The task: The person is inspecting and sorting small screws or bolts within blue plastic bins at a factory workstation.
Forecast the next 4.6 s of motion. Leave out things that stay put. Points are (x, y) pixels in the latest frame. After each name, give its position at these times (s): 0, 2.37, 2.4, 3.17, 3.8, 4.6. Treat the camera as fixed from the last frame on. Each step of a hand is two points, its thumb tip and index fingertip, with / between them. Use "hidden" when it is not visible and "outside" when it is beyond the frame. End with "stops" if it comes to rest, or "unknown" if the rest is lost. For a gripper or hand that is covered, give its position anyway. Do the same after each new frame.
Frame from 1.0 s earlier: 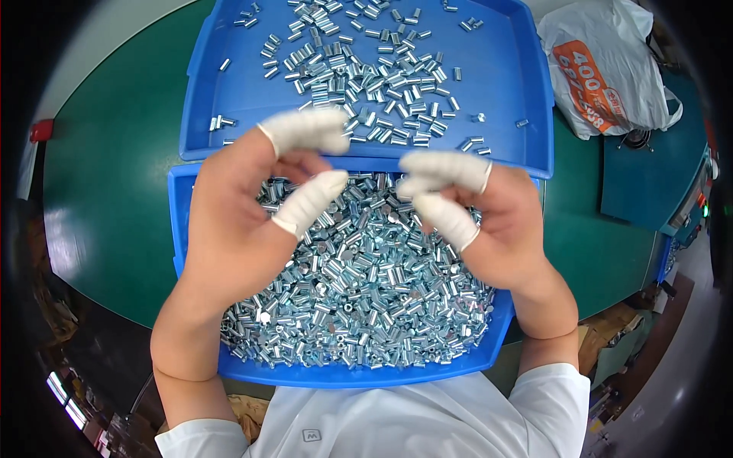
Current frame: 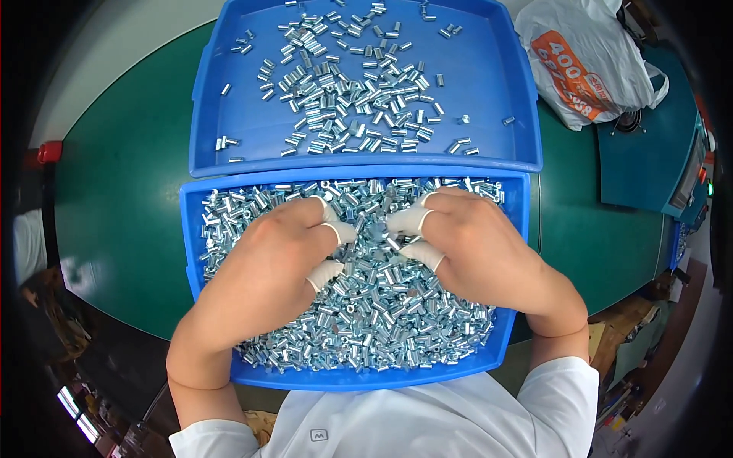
small bunch of silver threaded fasteners: hidden (310, 207) (305, 206) hidden hidden (389, 247)
left hand: (333, 270)/(344, 239) (311, 218)/(316, 194) (306, 220)/(311, 196) (281, 245)/(305, 229) (297, 245)/(324, 225) (376, 259)/(378, 231)
right hand: (412, 253)/(400, 226) (438, 250)/(416, 240) (437, 251)/(415, 241) (431, 256)/(413, 239) (438, 247)/(407, 241) (396, 259)/(397, 239)

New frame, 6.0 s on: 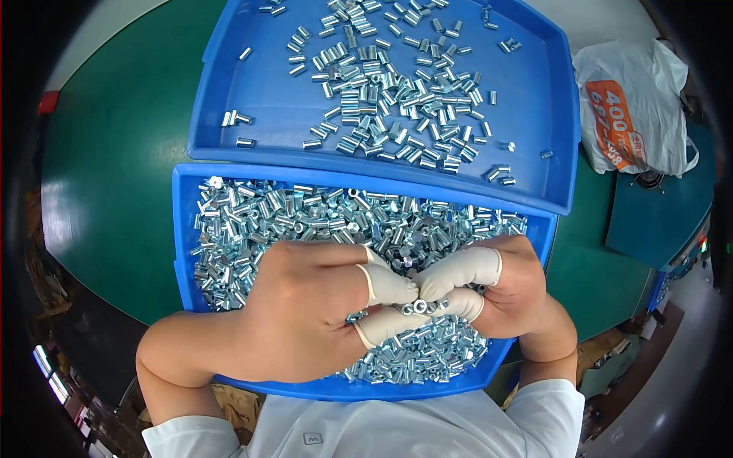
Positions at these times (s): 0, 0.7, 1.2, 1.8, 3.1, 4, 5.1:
small bunch of silver threaded fasteners: (425, 307) (426, 311) (416, 313) (418, 314) (413, 313) (411, 219) hidden
left hand: (411, 319)/(415, 293) (406, 319)/(411, 294) (401, 323)/(406, 296) (396, 321)/(406, 297) (400, 330)/(402, 296) (393, 231)/(393, 207) (371, 276)/(377, 229)
right hand: (427, 312)/(429, 290) (428, 314)/(429, 295) (423, 317)/(420, 294) (424, 316)/(422, 296) (421, 320)/(419, 297) (432, 223)/(428, 203) (408, 268)/(406, 239)

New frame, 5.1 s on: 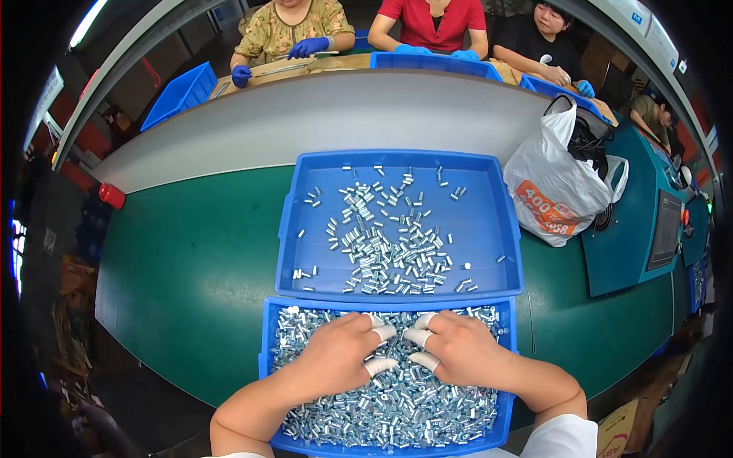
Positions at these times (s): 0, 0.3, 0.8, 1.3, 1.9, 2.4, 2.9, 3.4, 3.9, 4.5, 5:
left hand: (390, 362)/(390, 331) (386, 373)/(391, 342) (381, 376)/(389, 347) (378, 356)/(382, 343) (353, 364)/(360, 360) (366, 362)/(373, 358) (362, 354)/(376, 345) (396, 344)/(401, 333) (406, 352)/(407, 337) stops
right hand: (417, 356)/(411, 336) (417, 356)/(412, 336) (423, 347)/(412, 330) (421, 346)/(417, 336) (437, 357)/(412, 353) (427, 358)/(408, 355) (411, 347)/(408, 338) (414, 336)/(407, 329) (413, 342)/(405, 331) stops

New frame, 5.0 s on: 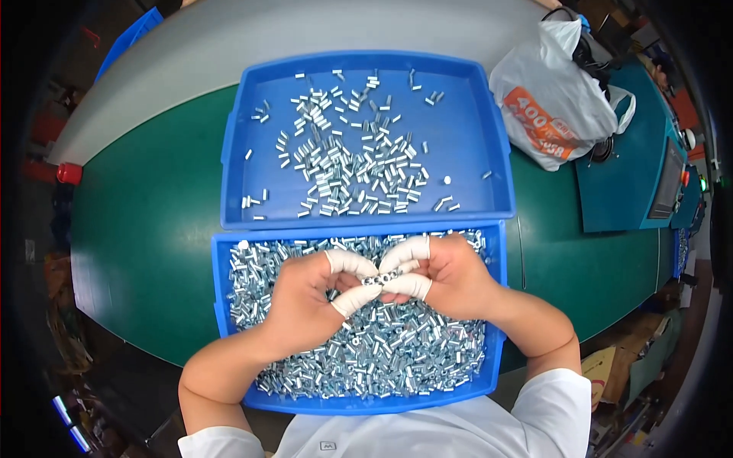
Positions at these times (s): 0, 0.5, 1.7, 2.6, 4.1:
small bunch of silver threaded fasteners: (381, 278) (387, 306) (393, 318) (402, 315) hidden
left hand: (371, 294)/(372, 275) (379, 316)/(376, 297) (382, 328)/(381, 306) (387, 324)/(387, 301) (352, 246)/(337, 184)
right hand: (388, 285)/(379, 274) (393, 313)/(391, 299) (398, 325)/(396, 309) (405, 315)/(398, 301) (411, 236)/(411, 174)

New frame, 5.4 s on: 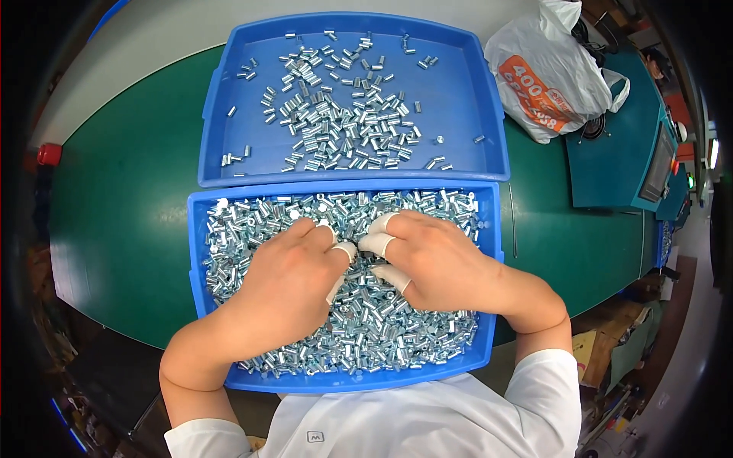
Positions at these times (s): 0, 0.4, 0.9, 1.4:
left hand: (326, 281)/(341, 255) (333, 269)/(341, 249) (343, 276)/(338, 256) (350, 265)/(352, 234)
right hand: (385, 271)/(370, 246) (390, 265)/(385, 250) (399, 261)/(380, 254) (419, 259)/(386, 255)

